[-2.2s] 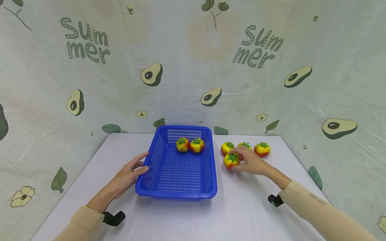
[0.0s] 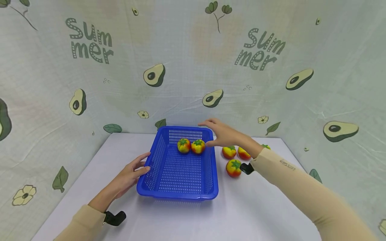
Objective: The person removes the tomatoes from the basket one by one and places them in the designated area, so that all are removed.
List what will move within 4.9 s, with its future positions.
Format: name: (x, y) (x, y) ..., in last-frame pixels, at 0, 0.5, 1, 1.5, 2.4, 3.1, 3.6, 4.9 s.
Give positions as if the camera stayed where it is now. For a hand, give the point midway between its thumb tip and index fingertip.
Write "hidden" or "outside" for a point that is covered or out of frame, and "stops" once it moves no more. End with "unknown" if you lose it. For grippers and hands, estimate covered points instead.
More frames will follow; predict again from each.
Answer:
yellow-red tomato: (184, 146) (184, 146) (184, 146) (182, 146) (194, 132) (235, 141) (252, 154) (253, 168)
right hand: (203, 136) (185, 135) (179, 141) (178, 147) (192, 135) (235, 145) (253, 157) (253, 172)

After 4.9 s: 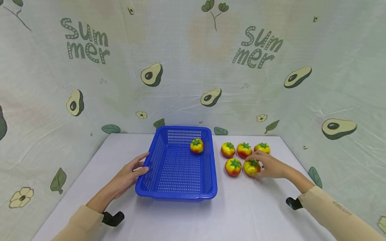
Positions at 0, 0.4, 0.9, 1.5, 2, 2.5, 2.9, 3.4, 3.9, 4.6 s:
right hand: (252, 171) (253, 169) (250, 160) (236, 146) (214, 140) (199, 137) (196, 138) (193, 144) (193, 149) (192, 151)

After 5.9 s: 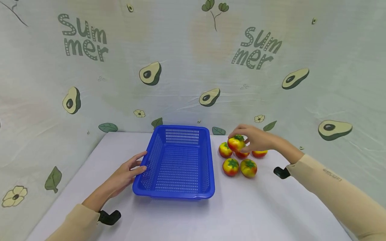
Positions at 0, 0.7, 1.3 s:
yellow-red tomato: (236, 143) (262, 155) hidden
right hand: (237, 147) (263, 160) unknown

